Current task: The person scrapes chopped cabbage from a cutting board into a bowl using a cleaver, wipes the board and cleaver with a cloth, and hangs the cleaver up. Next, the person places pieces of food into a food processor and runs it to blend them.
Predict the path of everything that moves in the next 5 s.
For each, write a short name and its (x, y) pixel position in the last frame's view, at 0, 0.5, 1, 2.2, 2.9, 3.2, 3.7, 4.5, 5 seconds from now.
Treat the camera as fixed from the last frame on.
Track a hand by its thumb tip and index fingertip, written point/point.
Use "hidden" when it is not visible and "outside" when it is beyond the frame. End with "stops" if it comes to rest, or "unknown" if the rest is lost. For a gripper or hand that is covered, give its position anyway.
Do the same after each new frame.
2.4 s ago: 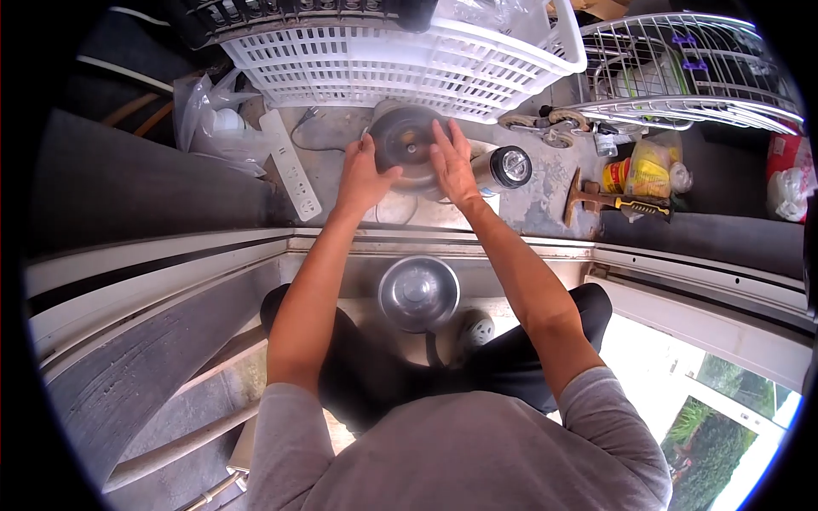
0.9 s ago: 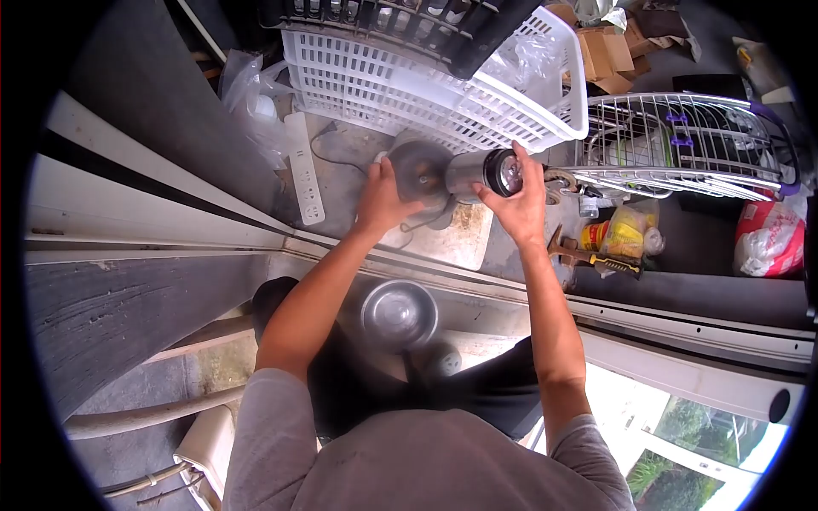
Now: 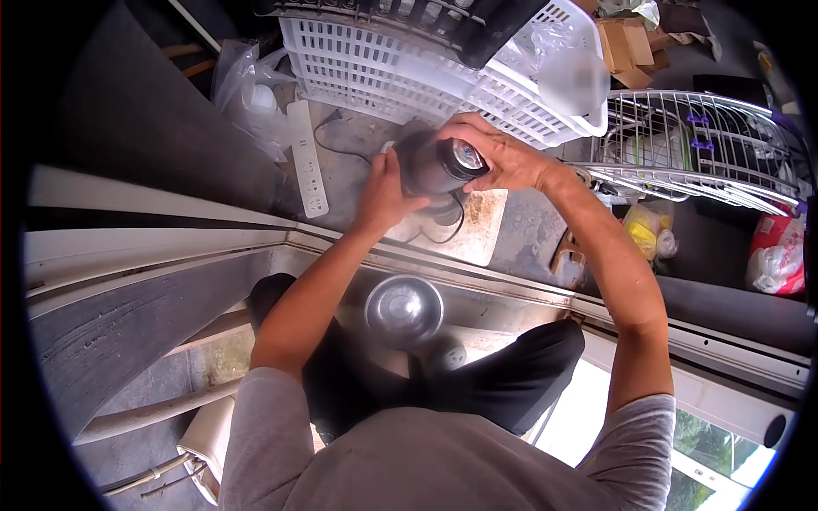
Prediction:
food processor bowl with gray lid: (419, 169) (414, 168) (437, 192) stops
black power plug with cord: (334, 116) (334, 116) (338, 117) (302, 165) (301, 167) (311, 170) stops
left hand: (426, 204)/(388, 147) (425, 201)/(390, 148) (338, 128)/(335, 117) (302, 162)/(299, 164) (302, 164)/(301, 162) (311, 161)/(308, 162) (309, 166)/(307, 165) (464, 190)/(440, 129) (462, 186)/(439, 131)
right hand: (470, 192)/(435, 140) (449, 186)/(432, 128) (448, 188)/(437, 128) (454, 185)/(440, 130) (458, 184)/(443, 130) (456, 183)/(442, 130) (455, 183)/(442, 129) (475, 154)/(454, 125) (454, 157)/(450, 126)

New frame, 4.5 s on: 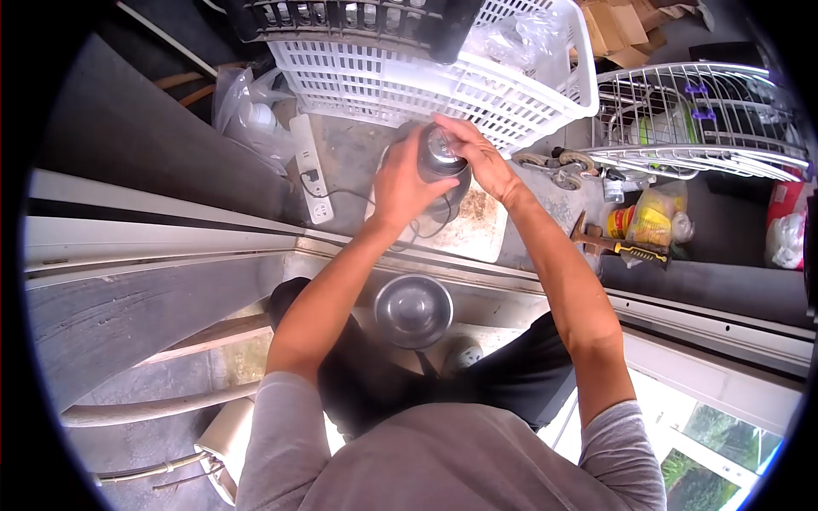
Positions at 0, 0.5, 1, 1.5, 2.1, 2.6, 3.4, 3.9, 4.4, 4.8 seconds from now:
right hand: (458, 146)/(435, 121) (437, 151)/(431, 122) (445, 148)/(437, 121) stops

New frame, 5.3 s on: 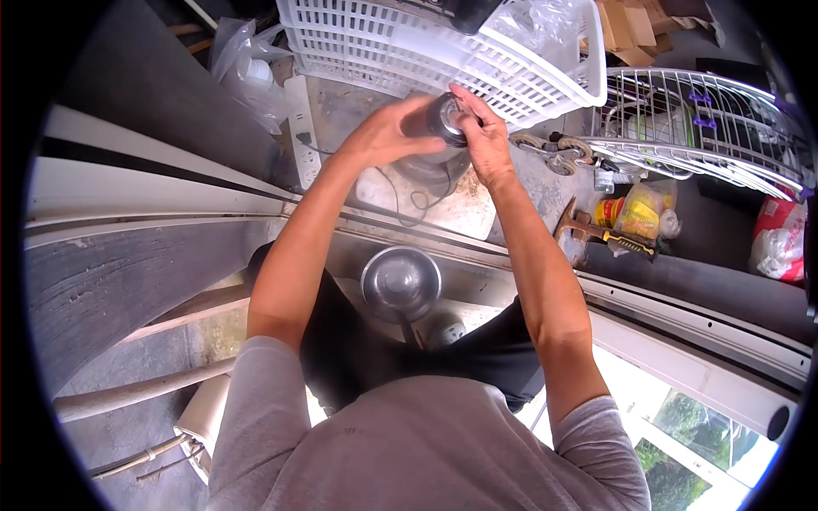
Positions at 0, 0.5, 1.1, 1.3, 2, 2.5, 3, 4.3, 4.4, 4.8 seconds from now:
left hand: (443, 145)/(437, 98) (417, 89)/(435, 97) stops

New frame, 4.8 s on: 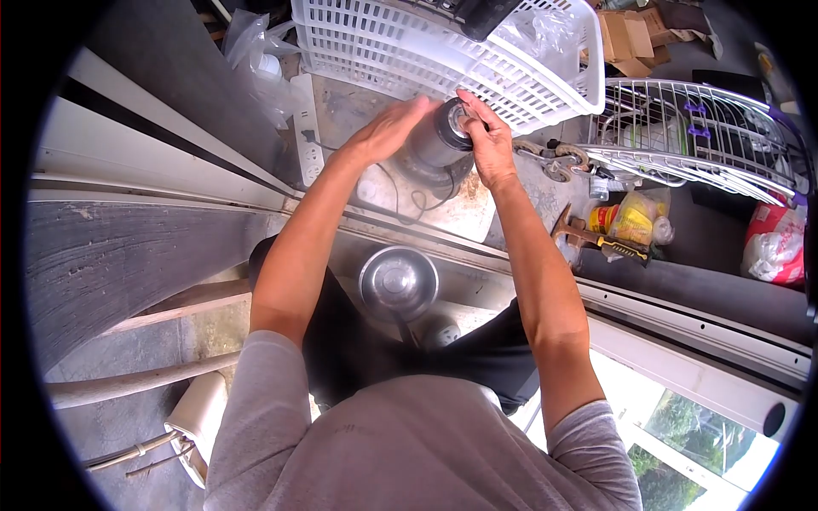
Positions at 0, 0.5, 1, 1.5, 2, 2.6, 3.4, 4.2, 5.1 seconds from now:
steel and black food processor motor unit: (446, 130) (446, 130) (446, 132) (448, 131) (444, 134) (447, 139) (448, 135) (452, 134) (521, 184)
right hand: (463, 122)/(458, 95) (462, 121)/(459, 95) (461, 124)/(460, 97) (462, 125)/(463, 96) (464, 125)/(467, 96) (460, 128)/(462, 97) (455, 128)/(465, 97) (445, 149)/(466, 99) (518, 180)/(553, 169)

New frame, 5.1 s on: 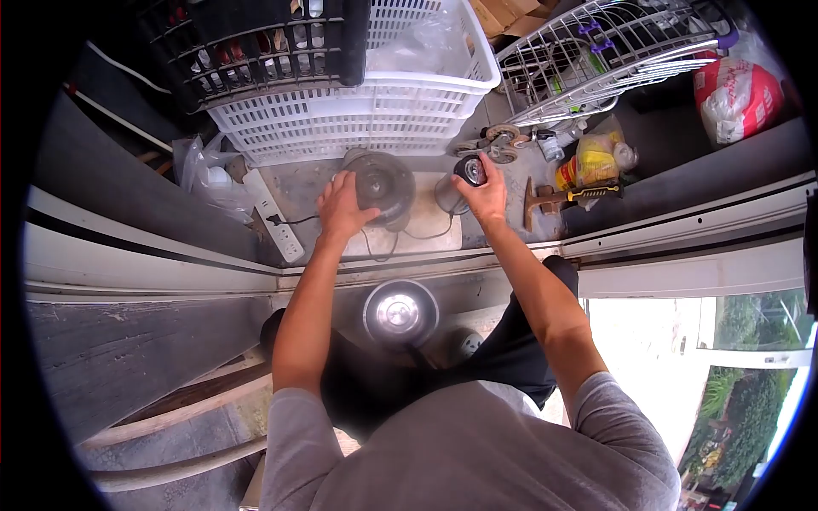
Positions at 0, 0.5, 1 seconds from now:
steel and black food processor motor unit: (463, 181) (459, 197) (457, 197)
left hand: (374, 213)/(352, 174) (365, 187)/(334, 182) (361, 187)/(337, 189)
right hand: (453, 179)/(481, 154) (456, 211)/(481, 184) (430, 308)/(437, 306)

